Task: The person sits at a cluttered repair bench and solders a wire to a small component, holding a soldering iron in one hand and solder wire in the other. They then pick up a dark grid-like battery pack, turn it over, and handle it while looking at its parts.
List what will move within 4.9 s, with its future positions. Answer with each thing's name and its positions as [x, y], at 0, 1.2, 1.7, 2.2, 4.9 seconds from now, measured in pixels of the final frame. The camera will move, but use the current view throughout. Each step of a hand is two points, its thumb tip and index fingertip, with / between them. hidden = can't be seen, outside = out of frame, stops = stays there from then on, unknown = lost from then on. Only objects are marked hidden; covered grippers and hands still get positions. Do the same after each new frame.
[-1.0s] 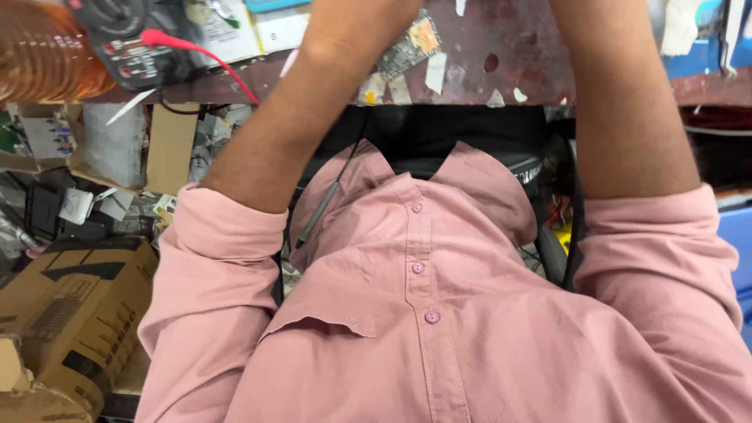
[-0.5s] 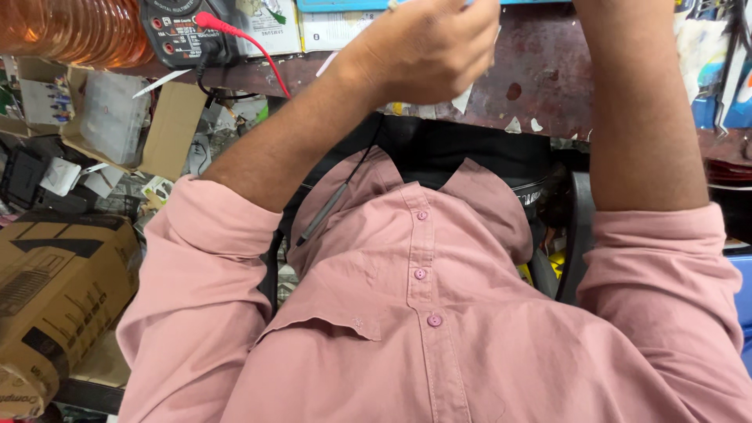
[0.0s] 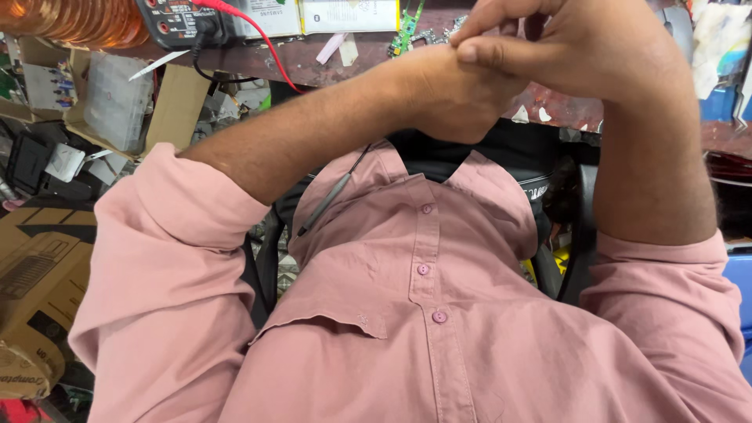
red multimeter test lead: [266, 40] [266, 40] [266, 40] [266, 40] [305, 147]
left hand: [485, 117]/[489, 91] [495, 88]/[515, 37] [473, 120]/[482, 100] [451, 100]/[443, 85] [369, 169]/[362, 161]

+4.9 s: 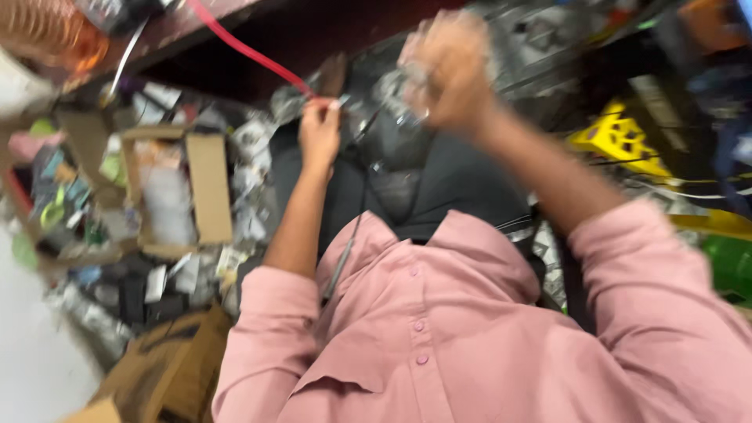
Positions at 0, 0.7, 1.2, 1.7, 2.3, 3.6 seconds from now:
red multimeter test lead: [261, 59] [256, 78] [311, 153] [324, 126] [367, 116] [273, 169]
black test lead with grey probe: [348, 249] [355, 259] [357, 250] [378, 223] [338, 110] hidden
left hand: [339, 73]/[335, 78] [383, 109]/[390, 125] [241, 94]/[272, 103] unknown
right hand: [391, 79]/[391, 27] [389, 191]/[379, 131] [379, 155]/[373, 150] [444, 81]/[436, 75] [513, 42]/[507, 35] [340, 101]/[344, 71]

